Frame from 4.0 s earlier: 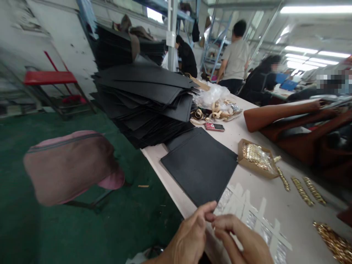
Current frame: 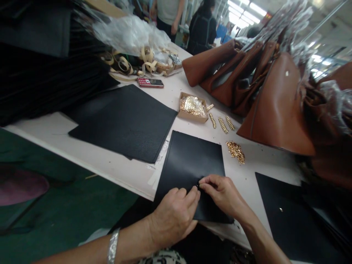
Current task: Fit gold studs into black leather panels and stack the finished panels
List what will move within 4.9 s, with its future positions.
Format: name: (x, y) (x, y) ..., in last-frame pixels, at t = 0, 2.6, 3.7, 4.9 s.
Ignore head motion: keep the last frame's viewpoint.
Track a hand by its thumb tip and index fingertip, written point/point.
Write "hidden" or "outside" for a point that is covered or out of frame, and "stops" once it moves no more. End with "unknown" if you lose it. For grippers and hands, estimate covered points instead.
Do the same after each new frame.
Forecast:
black leather panel: (193, 175) (289, 220) stops
black leather panel: (127, 123) (127, 123) (127, 123) (119, 161)
small gold stud: (200, 184) (289, 215) stops
left hand: (198, 222)/(199, 193) (177, 203)/(195, 171) (149, 207)/(136, 167) (86, 185)/(99, 184)
right hand: (202, 184)/(198, 188) (237, 227)/(234, 217) (141, 195)/(128, 174) (138, 160)/(133, 163)

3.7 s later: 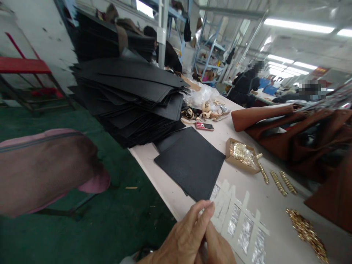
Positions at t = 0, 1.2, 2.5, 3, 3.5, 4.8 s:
black leather panel: (191, 163) (181, 191) (174, 211) (215, 200) (271, 261) outside
left hand: (213, 262)/(209, 210) (163, 207)/(164, 207) (162, 228)/(164, 249) unknown
right hand: (197, 238)/(195, 211) (197, 197)/(191, 198) (176, 211)/(176, 202) (211, 217)/(218, 192) outside outside

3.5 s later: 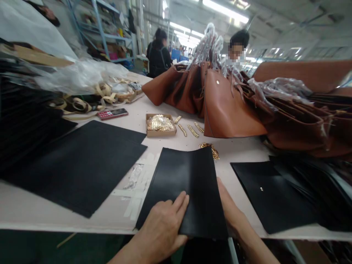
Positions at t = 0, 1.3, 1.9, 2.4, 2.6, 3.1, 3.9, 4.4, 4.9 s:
black leather panel: (184, 191) (174, 198) (179, 190) (178, 186) (178, 186) (178, 186) (178, 186) (175, 188) (173, 187)
small gold stud: hidden hidden hidden hidden hidden hidden (216, 161) (186, 197) (185, 198)
left hand: (184, 237)/(188, 197) outside/(164, 201) (178, 231)/(182, 213) (166, 203)/(176, 202) (171, 206)/(178, 205) (159, 204)/(170, 192) (168, 202)/(173, 196) (166, 204)/(174, 198) (166, 205)/(174, 197)
right hand: (208, 185)/(202, 180) (161, 229)/(162, 239) (188, 201)/(192, 197) (176, 214)/(172, 209) (188, 196)/(185, 193) (216, 160)/(213, 159) (216, 162)/(215, 163) (187, 198)/(186, 203) (186, 198)/(187, 202)

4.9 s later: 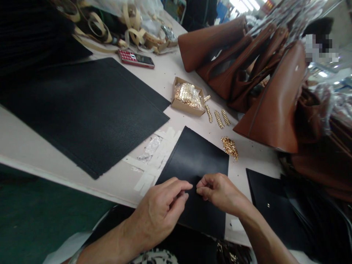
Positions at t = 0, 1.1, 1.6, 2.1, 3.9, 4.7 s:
black leather panel: (197, 178) (184, 171) (217, 185) (273, 209) stops
black leather panel: (88, 114) (88, 114) (88, 114) (88, 114) (124, 209) (161, 247)
small gold stud: (197, 188) (181, 176) (206, 187) hidden hidden (273, 207)
left hand: (183, 195)/(194, 189) (190, 190)/(187, 181) unknown
right hand: (199, 189)/(198, 194) (222, 170)/(229, 164) (292, 221)/(293, 205) unknown

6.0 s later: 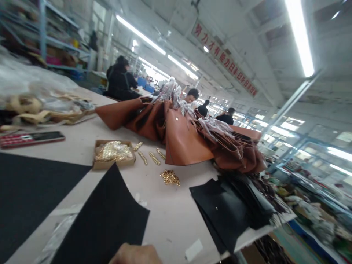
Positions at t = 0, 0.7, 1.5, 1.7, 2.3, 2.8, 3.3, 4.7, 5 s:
black leather panel: hidden (136, 240) (132, 242) (131, 243) (124, 245) (122, 245) (122, 241) (119, 248) (129, 245)
small gold stud: hidden hidden hidden (168, 183) (134, 258) (133, 258) (134, 259) (130, 259) (134, 256)

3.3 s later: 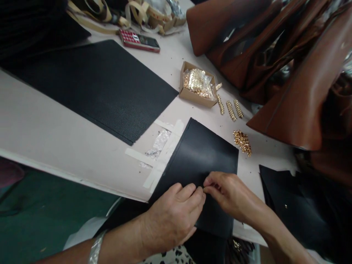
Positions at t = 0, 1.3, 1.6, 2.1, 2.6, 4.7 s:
black leather panel: (201, 172) (196, 175) (206, 180) (283, 219) (326, 233) (326, 233)
small gold stud: (203, 188) (201, 186) (203, 186) (263, 211) hidden hidden
left hand: (200, 226)/(206, 196) (198, 217)/(206, 198) unknown
right hand: (207, 187)/(205, 190) (203, 186)/(205, 184) (239, 174)/(241, 161) (321, 222)/(314, 203) (269, 233)/(271, 222) (116, 188)/(114, 189)

